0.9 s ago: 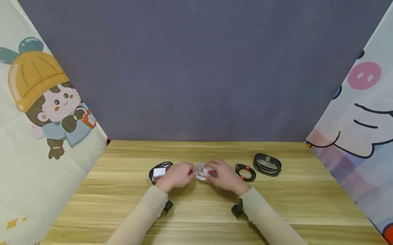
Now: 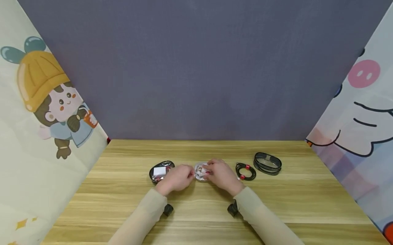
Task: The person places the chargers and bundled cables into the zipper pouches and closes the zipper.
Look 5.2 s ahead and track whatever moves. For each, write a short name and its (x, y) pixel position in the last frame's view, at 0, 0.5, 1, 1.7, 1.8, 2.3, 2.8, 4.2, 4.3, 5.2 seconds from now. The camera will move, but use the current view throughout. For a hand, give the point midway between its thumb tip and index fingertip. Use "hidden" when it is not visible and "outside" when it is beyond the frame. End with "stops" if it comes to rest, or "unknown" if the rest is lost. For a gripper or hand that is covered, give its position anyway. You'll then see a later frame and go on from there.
white clear zipper pouch with charger and cable: (204, 171) (202, 171) (200, 174) (209, 177) (210, 178) (209, 179) (208, 181) (211, 183) (211, 183) (204, 175)
right hand: (205, 173) (202, 174) (199, 178) (199, 167) (200, 168) (202, 166) (198, 171) (202, 173) (202, 172) (218, 165)

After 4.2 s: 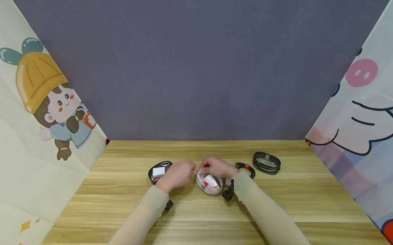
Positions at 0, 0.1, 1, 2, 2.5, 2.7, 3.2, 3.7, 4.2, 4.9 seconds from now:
white clear zipper pouch with charger and cable: (210, 182) (210, 182) (204, 175) stops
coiled black cable with red ties: (246, 169) (246, 169) (246, 169) (246, 169) (245, 171) (245, 171) (247, 174) (247, 174) (248, 173) (257, 166)
left hand: (196, 174) (196, 175) (191, 173) (232, 173) (241, 165) (240, 166) (244, 170) (245, 171) (245, 169) (253, 163)
right hand: (201, 173) (202, 172) (217, 165) (266, 162) (267, 165) (268, 164) (267, 163) stops

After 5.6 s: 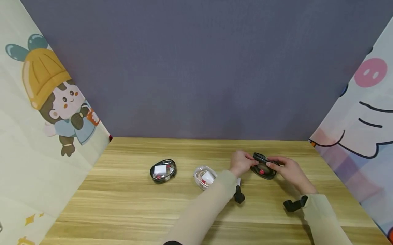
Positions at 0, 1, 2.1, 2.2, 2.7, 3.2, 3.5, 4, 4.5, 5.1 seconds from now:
white charger plug: (238, 181) (238, 181) (233, 181) (234, 181) (235, 182) (247, 175) (253, 167) (261, 167) (262, 166) (262, 164)
left hand: (260, 164) (258, 169) (238, 180) (237, 182) (238, 186) (251, 178) (257, 169) (264, 168) (261, 166) (257, 161)

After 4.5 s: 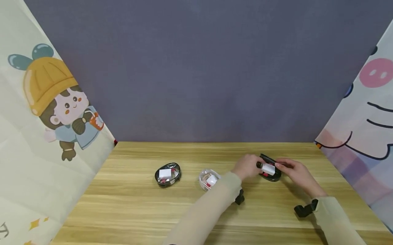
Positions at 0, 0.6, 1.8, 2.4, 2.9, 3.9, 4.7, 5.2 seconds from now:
right hand: (278, 163) (276, 168) (276, 166) (278, 168) (280, 167) (285, 175) (285, 182) (283, 180)

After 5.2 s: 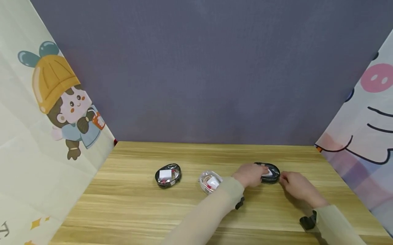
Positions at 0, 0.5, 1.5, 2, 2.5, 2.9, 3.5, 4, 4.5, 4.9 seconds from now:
left hand: (268, 177) (270, 181) (271, 183) (273, 185) (269, 184) stops
right hand: (284, 183) (282, 174) (282, 184) (280, 188) (282, 179) (282, 178) (284, 182) (285, 188) (283, 192) (280, 195)

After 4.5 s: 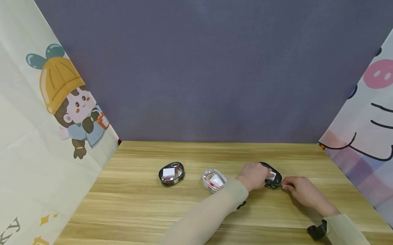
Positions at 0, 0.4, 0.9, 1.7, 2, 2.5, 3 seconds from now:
left hand: (271, 180) (270, 180) (271, 180) (275, 187) (274, 185) (274, 183) (275, 181)

